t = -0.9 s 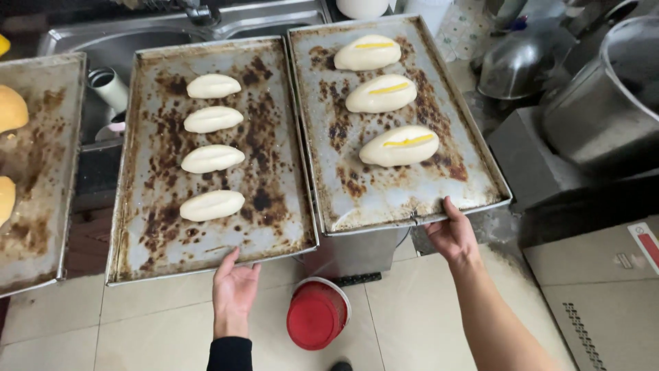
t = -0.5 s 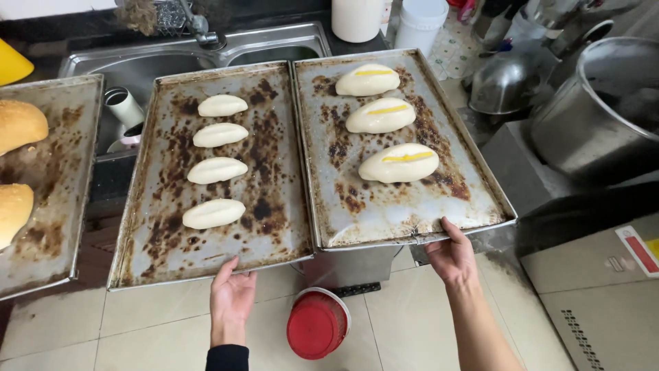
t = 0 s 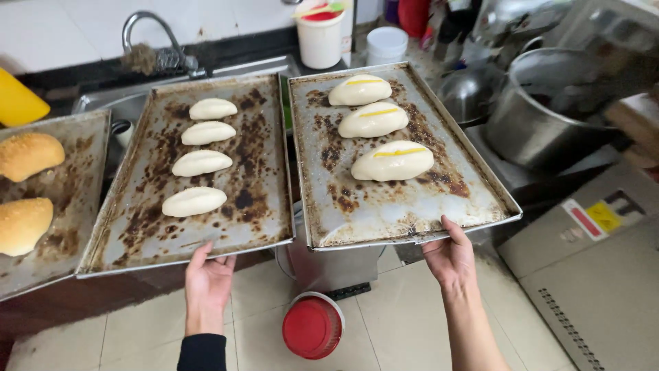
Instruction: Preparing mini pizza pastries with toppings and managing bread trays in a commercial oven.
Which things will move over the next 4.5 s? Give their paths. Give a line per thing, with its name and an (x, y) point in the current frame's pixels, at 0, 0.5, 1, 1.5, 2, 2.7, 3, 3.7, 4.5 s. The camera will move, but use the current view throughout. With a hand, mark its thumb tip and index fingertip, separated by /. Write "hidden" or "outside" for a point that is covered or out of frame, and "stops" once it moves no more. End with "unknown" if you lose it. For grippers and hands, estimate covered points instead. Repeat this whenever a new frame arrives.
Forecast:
metal baking tray with four plain dough loaves: (202, 165) (227, 162) (456, 192) outside outside outside outside outside outside
metal baking tray with three yellow-striped dough loaves: (385, 148) (501, 159) outside outside outside outside outside outside outside
left hand: (209, 244)/(207, 232) (217, 228)/(218, 212) (386, 245)/(391, 221) (642, 338)/(644, 318) outside outside outside outside outside
right hand: (445, 218)/(440, 210) (600, 283)/(590, 255) outside unknown

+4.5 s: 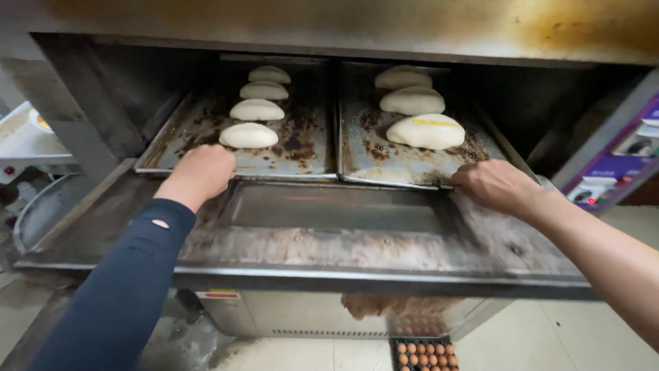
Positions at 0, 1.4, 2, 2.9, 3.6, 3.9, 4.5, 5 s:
metal baking tray with four plain dough loaves: (257, 115) (261, 75) (249, 113) (249, 113) hidden hidden hidden hidden
metal baking tray with three yellow-striped dough loaves: (420, 124) (418, 96) (392, 112) (392, 112) hidden hidden hidden hidden
steel oven door with window and bar handle: (329, 218) (329, 218) (329, 218) (357, 179) (400, 124) (399, 122) (396, 132) (385, 117)
brown cloth towel: (396, 306) (396, 306) (396, 306) (396, 306) (455, 143) (455, 142) (453, 143) (447, 108)
left hand: (225, 172)/(222, 172) (238, 126)/(231, 119) (229, 332)/(244, 330) (326, 218)/(330, 217) (359, 108)/(358, 112) (360, 106)/(359, 109) (356, 115)/(357, 124) (576, 230)/(559, 234)
right hand: (457, 188)/(462, 185) (448, 145)/(451, 146) (365, 176)/(370, 170) (496, 220)/(505, 222) (453, 145)/(469, 107) (451, 139)/(467, 103) (459, 143)/(469, 113) (492, 240)/(486, 219)

